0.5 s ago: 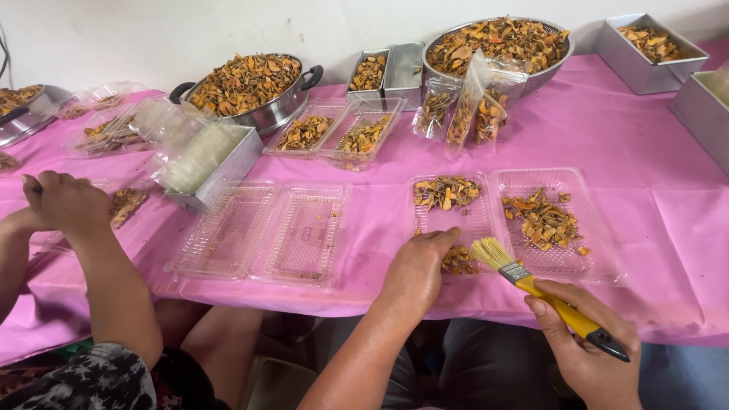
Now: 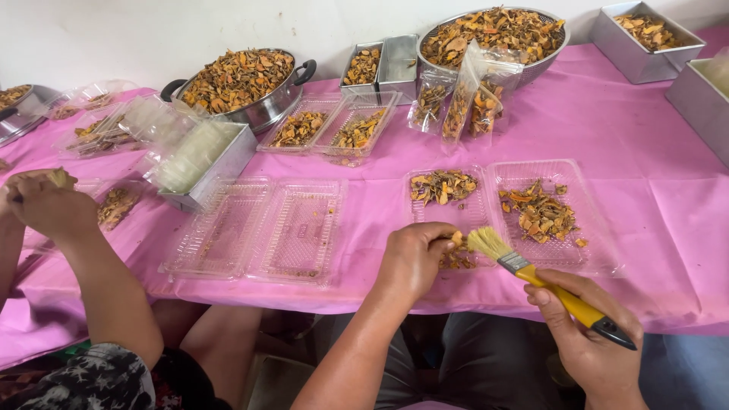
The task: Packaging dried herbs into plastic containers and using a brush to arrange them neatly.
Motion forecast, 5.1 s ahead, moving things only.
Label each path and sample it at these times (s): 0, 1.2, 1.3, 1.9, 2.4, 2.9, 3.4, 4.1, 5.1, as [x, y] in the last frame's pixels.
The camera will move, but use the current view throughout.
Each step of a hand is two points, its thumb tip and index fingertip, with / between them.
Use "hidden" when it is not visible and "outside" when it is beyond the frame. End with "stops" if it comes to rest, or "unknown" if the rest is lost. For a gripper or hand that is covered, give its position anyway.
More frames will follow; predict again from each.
yellow-handled paintbrush: [551, 289] [516, 280] [531, 272] [532, 280] [545, 276] [554, 270] [592, 235] [572, 229] [571, 262]
orange dried herb slice: [457, 238] [444, 219] [444, 223] [447, 222] [446, 222] [448, 227] [455, 237] [437, 224] [444, 198]
left hand: [453, 243]/[461, 233] [441, 222]/[442, 205] [443, 223]/[447, 208] [445, 223]/[445, 208] [444, 226]/[444, 210] [445, 233]/[443, 213] [446, 240]/[449, 214] [434, 226]/[425, 206] [440, 205]/[438, 189]
right hand: [540, 293]/[542, 274] [510, 288]/[498, 270] [517, 279]/[510, 255] [525, 290]/[513, 268] [535, 286]/[523, 264] [541, 281]/[537, 262] [611, 226]/[591, 230] [591, 222]/[572, 220] [571, 251]/[554, 239]

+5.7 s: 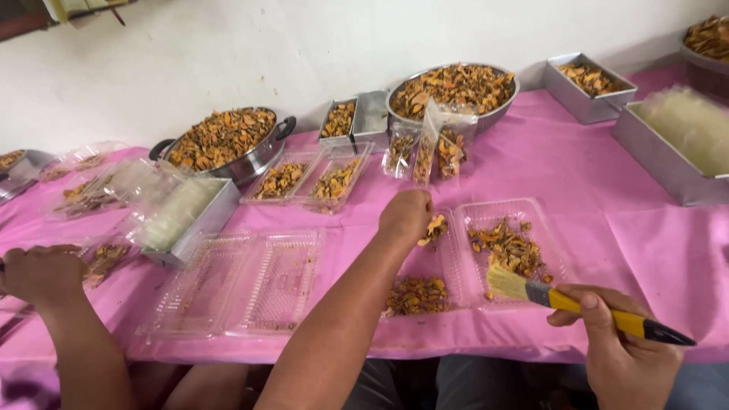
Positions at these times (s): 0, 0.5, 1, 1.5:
yellow-handled paintbrush: [588, 307] [489, 299] [479, 299] [478, 299]
left hand: [428, 215]/[431, 222] [399, 276]/[426, 260] [397, 308]/[401, 304] [432, 291]/[454, 268]
right hand: [590, 290]/[570, 287] [503, 342]/[474, 313] [506, 336]/[466, 310] [499, 328]/[465, 310]

